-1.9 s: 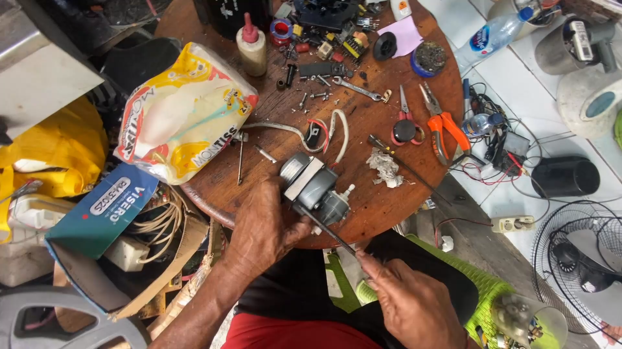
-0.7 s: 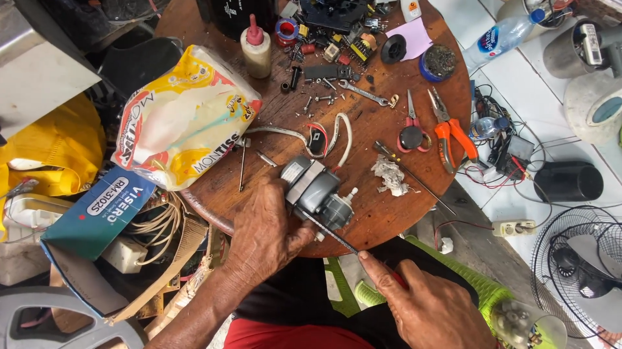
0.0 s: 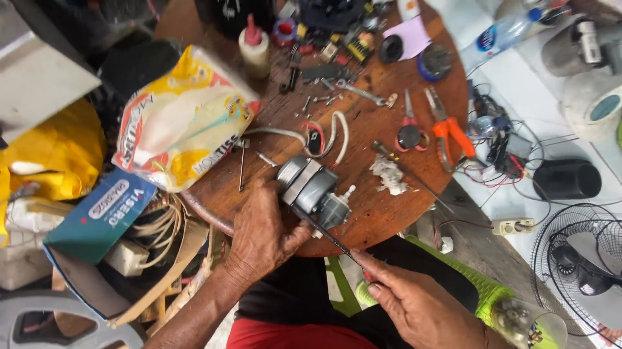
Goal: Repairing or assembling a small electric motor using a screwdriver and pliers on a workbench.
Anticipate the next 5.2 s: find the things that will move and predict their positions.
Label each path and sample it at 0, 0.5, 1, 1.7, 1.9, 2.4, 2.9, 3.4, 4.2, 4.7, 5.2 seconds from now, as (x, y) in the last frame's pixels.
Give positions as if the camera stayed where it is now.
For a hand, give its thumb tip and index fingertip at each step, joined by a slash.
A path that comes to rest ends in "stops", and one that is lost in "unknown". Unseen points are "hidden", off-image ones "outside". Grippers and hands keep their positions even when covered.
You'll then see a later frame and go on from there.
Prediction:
small grey electric motor with wires: (309, 188) (308, 190) (308, 203) (313, 202) (313, 213) (315, 211) (315, 211) (325, 210) (334, 216) (332, 216) (323, 216)
long red-handled screwdriver: (352, 256) (391, 246) (370, 200) (310, 262) (325, 259) (364, 127) (301, 86) (385, 175) (402, 216) (389, 213) (367, 186)
small metal screw: (322, 98) (322, 98) (322, 98) (322, 98) (322, 98) (322, 98) (331, 139) (345, 201) (357, 250) hidden hidden
left hand: (307, 220)/(281, 188) (320, 214)/(281, 161) (318, 233)/(292, 164) (320, 240)/(275, 191) (330, 252)/(292, 209) (312, 253)/(272, 203) (283, 253)/(251, 210) (332, 230)/(332, 204) (360, 265)/(357, 249) (338, 206)/(340, 196) (328, 207)/(330, 197)
right hand: (371, 290)/(351, 252) (378, 282)/(372, 276) (356, 209)/(341, 207) (331, 247)/(342, 247) (355, 251)/(347, 240) (363, 146)/(368, 136) (317, 106)/(322, 90) (351, 211)/(352, 210) (360, 248)/(363, 235) (354, 234)/(362, 223) (343, 211)/(352, 202)

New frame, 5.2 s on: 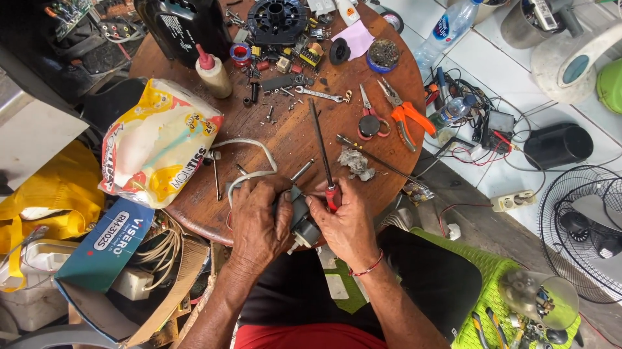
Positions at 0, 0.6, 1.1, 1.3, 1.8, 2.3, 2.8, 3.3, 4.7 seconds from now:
small grey electric motor with wires: (295, 209) (293, 214) (293, 214) (292, 214) (285, 219) (283, 220) (283, 215) stops
long red-handled screwdriver: (328, 174) (310, 187) (311, 184) (305, 186) (299, 183) (298, 183) (300, 185) (349, 229) (343, 254)
left hand: (288, 195)/(290, 187) (282, 199)/(286, 193) (282, 200)/(285, 195) (281, 200)/(284, 195) (275, 184)/(278, 181) (279, 191)/(281, 186) (293, 210)/(282, 190) (288, 211)/(276, 192) (286, 211)/(277, 191)
right hand: (310, 201)/(316, 191) (304, 209)/(304, 195) (302, 207)/(304, 193) (301, 208)/(303, 195) (294, 205)/(299, 191) (296, 205)/(302, 191) (298, 205)/(301, 192) (346, 257)/(358, 242) (350, 280)/(350, 253)

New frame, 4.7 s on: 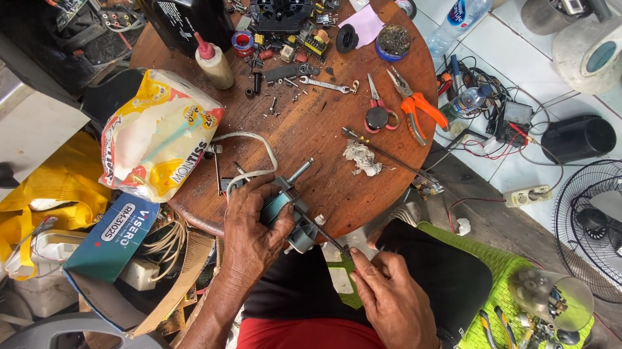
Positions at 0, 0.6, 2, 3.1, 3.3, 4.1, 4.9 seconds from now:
right hand: (353, 279)/(353, 251) (359, 281)/(367, 265) (359, 279)/(365, 254) (355, 281)/(363, 264) (354, 283)/(360, 250) (356, 283)/(358, 246) (363, 277)/(359, 244)

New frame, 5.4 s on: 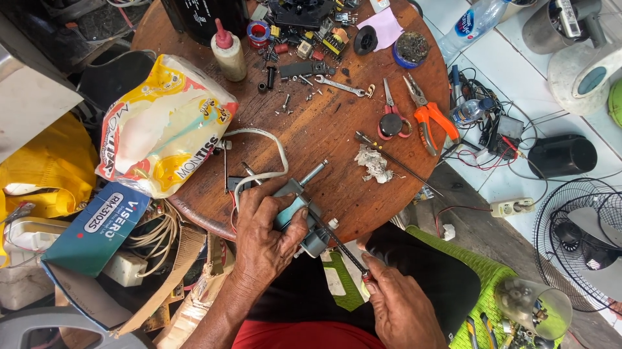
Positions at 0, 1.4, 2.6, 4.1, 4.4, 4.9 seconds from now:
small grey electric motor with wires: (296, 212) (299, 212) (294, 211) (305, 203) (301, 199) (300, 202)
long red-handled screwdriver: (358, 265) (360, 262) (361, 259) (279, 107) (273, 106) (357, 87)
small metal screw: (286, 101) (286, 101) (286, 101) hidden hidden (327, 111)
left hand: (302, 211)/(292, 199) (318, 228)/(298, 178) (310, 224)/(296, 176) (322, 228)/(293, 186) (305, 238)/(279, 198) (291, 199)/(277, 173)
right hand: (371, 289)/(367, 256) (389, 305)/(389, 280) (398, 291)/(377, 272) (301, 116)/(299, 103) (297, 112)/(290, 99) (339, 120)/(338, 120)

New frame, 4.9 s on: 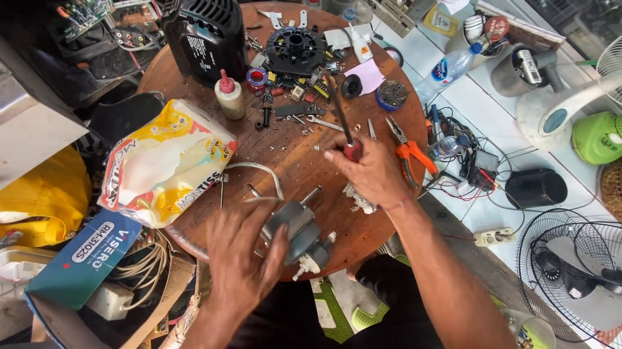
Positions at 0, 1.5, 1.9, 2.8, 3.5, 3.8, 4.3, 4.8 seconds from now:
long red-handled screwdriver: (345, 128) (421, 311) (376, 311) (343, 283) (299, 252) (293, 256) (284, 262) (280, 257)
small metal screw: (319, 149) (381, 315) (336, 331) (298, 309) hidden hidden hidden hidden
left hand: (286, 229)/(274, 205) (340, 329)/(308, 346) (329, 336)/(328, 313) (293, 311)/(291, 304) (265, 244)/(264, 235) stops
right hand: (330, 156)/(329, 156) (379, 312)/(378, 308) (342, 321)/(341, 316) (309, 308)/(309, 294) (296, 260)/(308, 247) (296, 255)/(304, 249) (302, 260)/(302, 236) (298, 256)/(303, 231)

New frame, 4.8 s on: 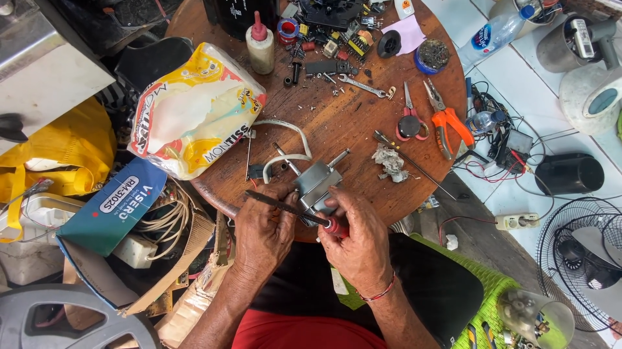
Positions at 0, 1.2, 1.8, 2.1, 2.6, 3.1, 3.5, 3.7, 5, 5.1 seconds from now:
long red-handled screwdriver: (305, 215) (293, 217) (295, 216) (294, 216) (325, 224) (373, 256) (371, 257) (371, 256) (371, 256) (370, 263)
left hand: (293, 198)/(293, 194) (294, 196)/(296, 193) (297, 196)/(302, 194) (295, 198)/(302, 197) (305, 216)/(300, 197) stops
right hand: (323, 216)/(331, 190) (315, 213)/(319, 207) (316, 210)/(320, 205) (315, 210)/(321, 205) (328, 227)/(341, 211) (382, 279)/(384, 257) (381, 279)/(382, 257) (380, 280)/(383, 257) (388, 280)/(392, 252) (379, 286)/(390, 262)

